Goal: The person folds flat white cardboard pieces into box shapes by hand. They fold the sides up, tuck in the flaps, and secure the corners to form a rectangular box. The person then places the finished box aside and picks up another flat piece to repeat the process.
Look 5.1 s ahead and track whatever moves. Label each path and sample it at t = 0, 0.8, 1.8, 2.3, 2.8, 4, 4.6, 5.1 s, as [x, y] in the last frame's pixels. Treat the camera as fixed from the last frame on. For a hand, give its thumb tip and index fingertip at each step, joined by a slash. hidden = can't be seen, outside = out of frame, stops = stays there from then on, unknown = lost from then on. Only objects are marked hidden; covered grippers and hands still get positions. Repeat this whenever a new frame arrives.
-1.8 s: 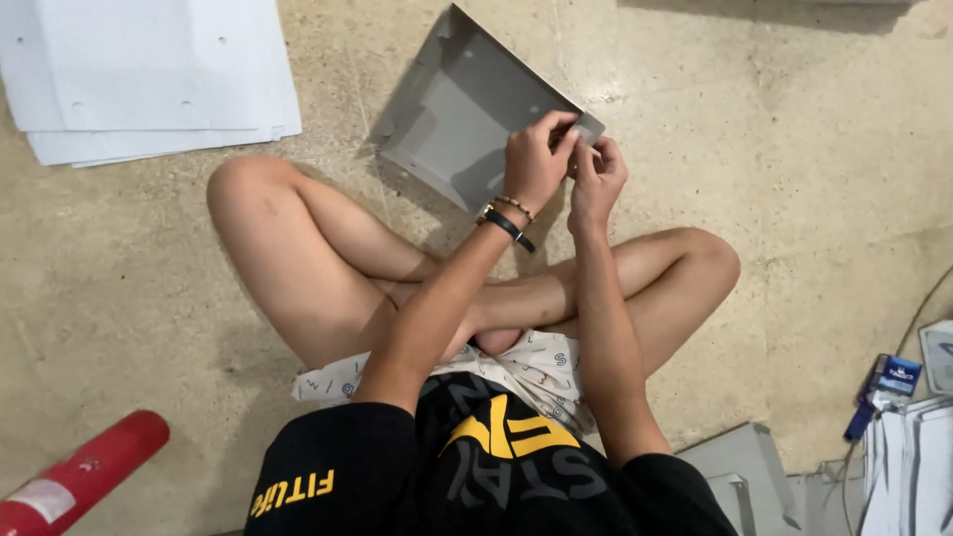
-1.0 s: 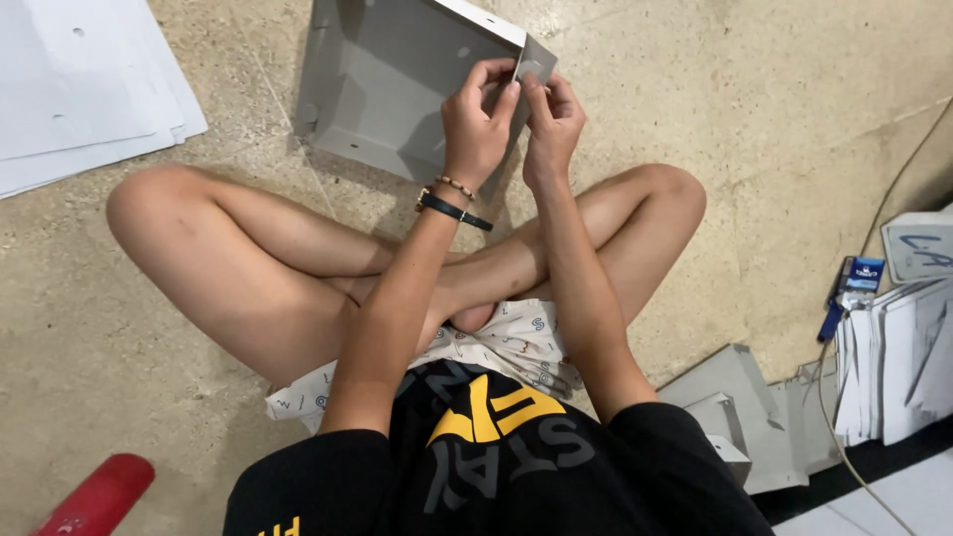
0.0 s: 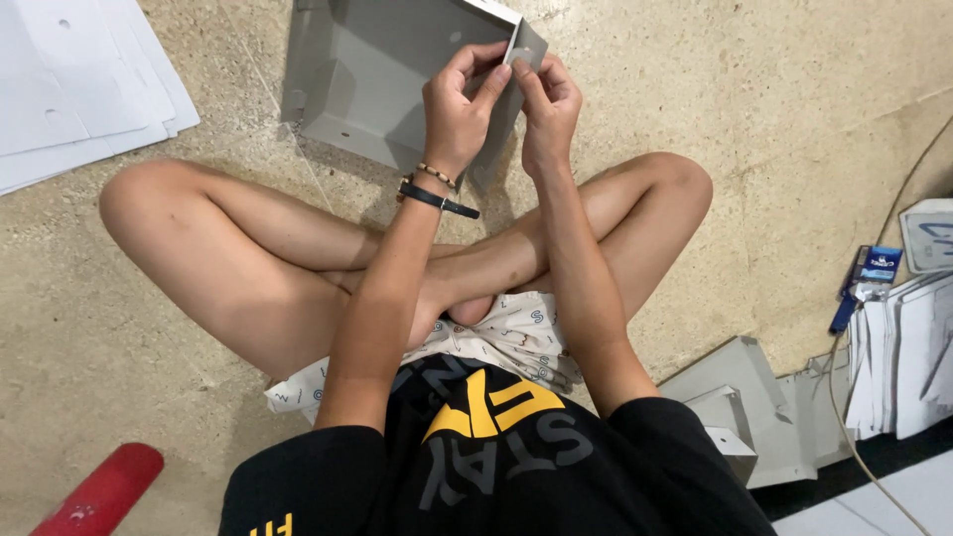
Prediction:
white cardboard box with gray interior: [399, 74] [409, 66] [414, 86] [423, 58] [437, 59] [434, 41] [421, 15] [422, 24]
left hand: [509, 67]/[507, 51] [518, 77]/[525, 49] [515, 67]/[519, 56] [528, 52]/[532, 45] [542, 50]/[539, 40] [547, 56]/[544, 22] [388, 111]/[360, 59] [365, 109]/[373, 94]
right hand: [521, 64]/[521, 78] [526, 49]/[522, 62] [521, 73]/[520, 74] [532, 67]/[529, 64] [551, 63]/[558, 51] [548, 75]/[543, 26] [467, 107]/[503, 45] [476, 130]/[477, 78]

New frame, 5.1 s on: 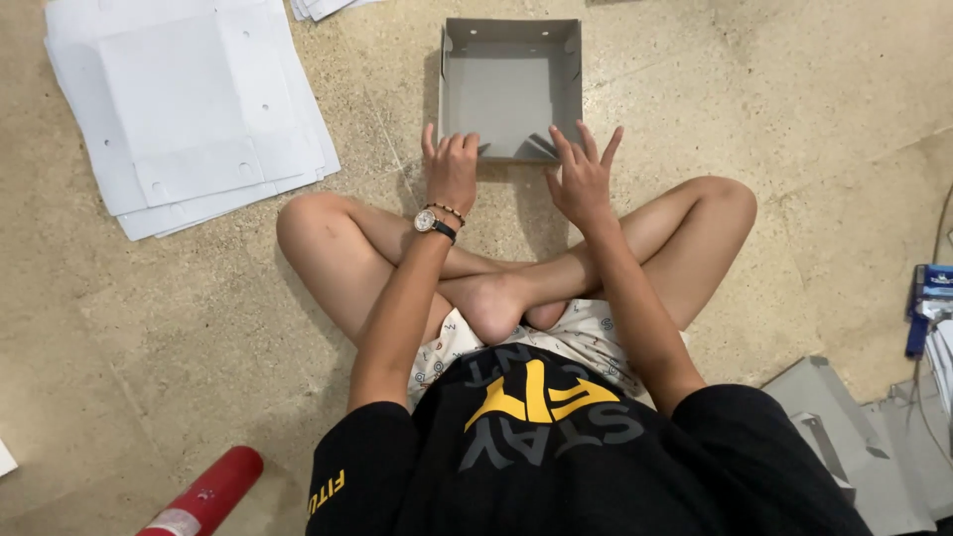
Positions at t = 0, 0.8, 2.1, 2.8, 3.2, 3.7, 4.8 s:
white cardboard box with gray interior: [511, 92] [507, 127] [492, 121] [493, 113] [489, 113] [488, 117] [495, 107]
left hand: [465, 154]/[473, 142] [490, 180]/[493, 146] [488, 180]/[480, 148] [428, 75]/[423, 60] [432, 62]/[391, 37] [457, 175]/[425, 143] [433, 159]/[434, 174]
right hand: [547, 168]/[551, 126] [493, 174]/[503, 137] [506, 184]/[510, 150] [505, 172]/[490, 137] [502, 208]/[501, 191] [530, 151]/[545, 129] [564, 136]/[574, 143]

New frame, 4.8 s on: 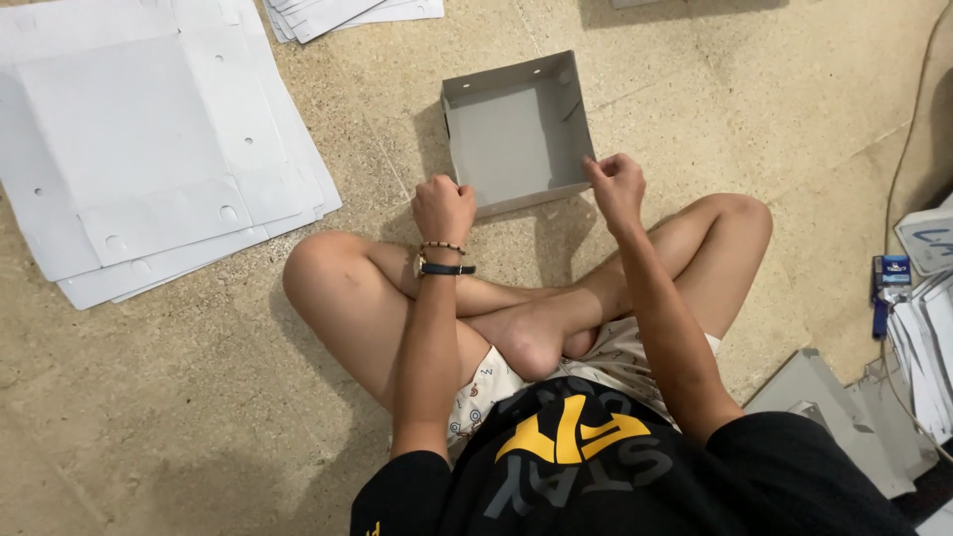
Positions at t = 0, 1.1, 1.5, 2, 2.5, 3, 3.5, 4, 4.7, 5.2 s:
white cardboard box with gray interior: [518, 136] [542, 134] [534, 126] [520, 132] [487, 142] [480, 144] [480, 146] [478, 147] [481, 143] [552, 140]
left hand: [455, 193]/[459, 208] [469, 181]/[467, 189] [465, 179]/[464, 190] [488, 157]/[447, 146] [547, 181]/[546, 144] [545, 181]/[542, 144] [547, 185]/[541, 148] [547, 186]/[543, 148] [540, 193]/[523, 193] [572, 257]/[576, 219]
right hand: [587, 163]/[596, 169] [622, 169]/[625, 172] [606, 165]/[618, 170] [595, 161]/[602, 173] [576, 168]/[571, 188] [567, 168]/[564, 188] [560, 182]/[561, 197] [550, 195]/[558, 173] [546, 206]/[545, 190] [589, 130]/[586, 124]

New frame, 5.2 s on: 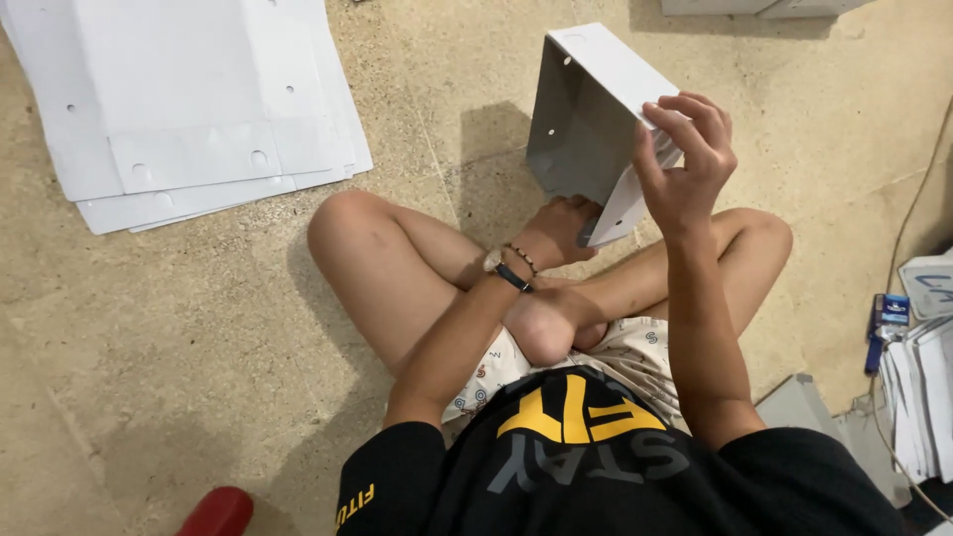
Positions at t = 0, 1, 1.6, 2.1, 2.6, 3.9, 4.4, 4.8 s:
white cardboard box with gray interior: [599, 131] [603, 104] [614, 99] [598, 98] [576, 158] [525, 141] [533, 145] [533, 149]
left hand: [595, 252]/[603, 215] [599, 183]/[583, 133] [603, 183]/[588, 130] [606, 171]/[590, 125] [617, 165]/[617, 148] [596, 151]/[586, 133] [599, 164]/[592, 146] [597, 156]/[591, 155]
right hand: [646, 120]/[645, 113] [564, 219]/[636, 180] [570, 194]/[636, 168] [577, 203]/[642, 172] [648, 190]/[659, 166] [599, 135]/[608, 138] [600, 150]/[618, 146] [595, 164]/[610, 160]

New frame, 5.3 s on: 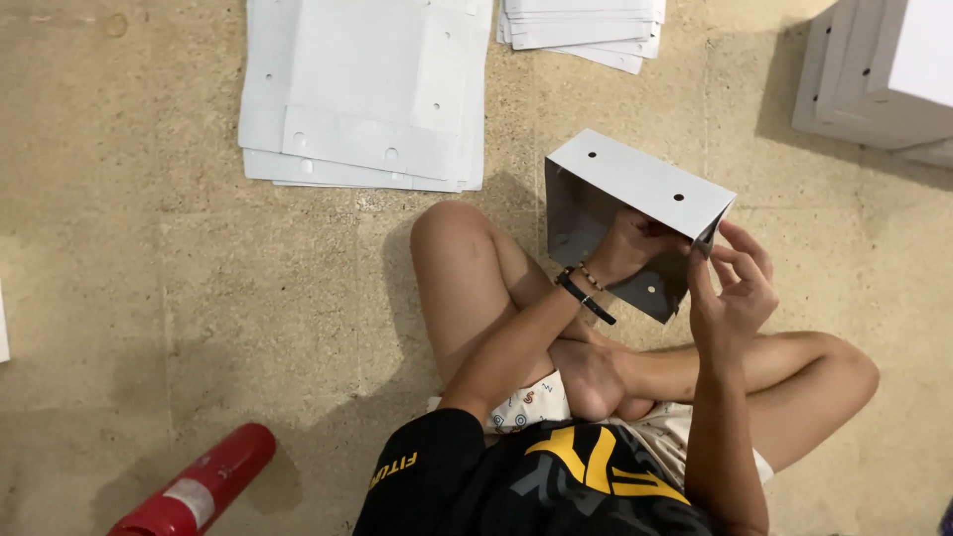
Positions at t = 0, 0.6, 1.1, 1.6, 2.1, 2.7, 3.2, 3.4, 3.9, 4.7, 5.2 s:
white cardboard box with gray interior: [631, 220] [633, 229] [668, 213] [674, 199] [673, 197] [665, 198] [707, 199] [773, 219] [867, 245] stops
flat white square cardboard blank: outside outside outside outside outside outside hidden hidden hidden outside [575, 2]
left hand: [688, 245]/[690, 227] [713, 281]/[713, 246] [664, 256]/[658, 228] [562, 256]/[532, 251] [559, 257]/[532, 256] [560, 258]/[533, 260] [554, 261]/[532, 264] [554, 260]/[530, 265] [553, 257]/[534, 264] [567, 228]/[542, 256] [565, 232]/[544, 255]
right hand: [687, 248]/[700, 250] [666, 296]/[729, 260] [717, 266]/[752, 269] [688, 262]/[723, 263] [685, 266]/[729, 264] [688, 273]/[722, 255] [709, 271]/[730, 281] [758, 271]/[759, 293] [691, 265]/[701, 256] [542, 54]/outside [559, 83]/[564, 77]

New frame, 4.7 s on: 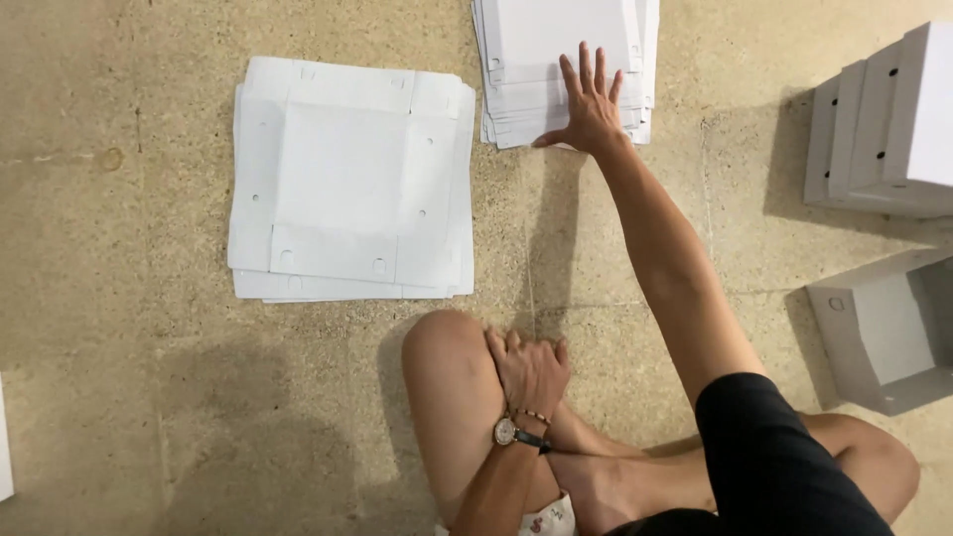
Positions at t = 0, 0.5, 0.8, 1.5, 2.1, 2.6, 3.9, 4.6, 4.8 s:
flat white square cardboard blank: [563, 33] [563, 102] [589, 222] [668, 362] [671, 345] [667, 316] [654, 304] stops
left hand: [567, 338]/[543, 366] [565, 344]/[544, 365] [564, 349]/[547, 366] [550, 355]/[531, 366] [629, 350]/[615, 305] [635, 340]/[625, 299] stops
right hand: [532, 148]/[565, 54] [553, 169]/[558, 163] [585, 291]/[588, 278] [626, 411]/[643, 367] [612, 395]/[641, 356] [653, 282]/[688, 250] [621, 287]/[631, 251] stops

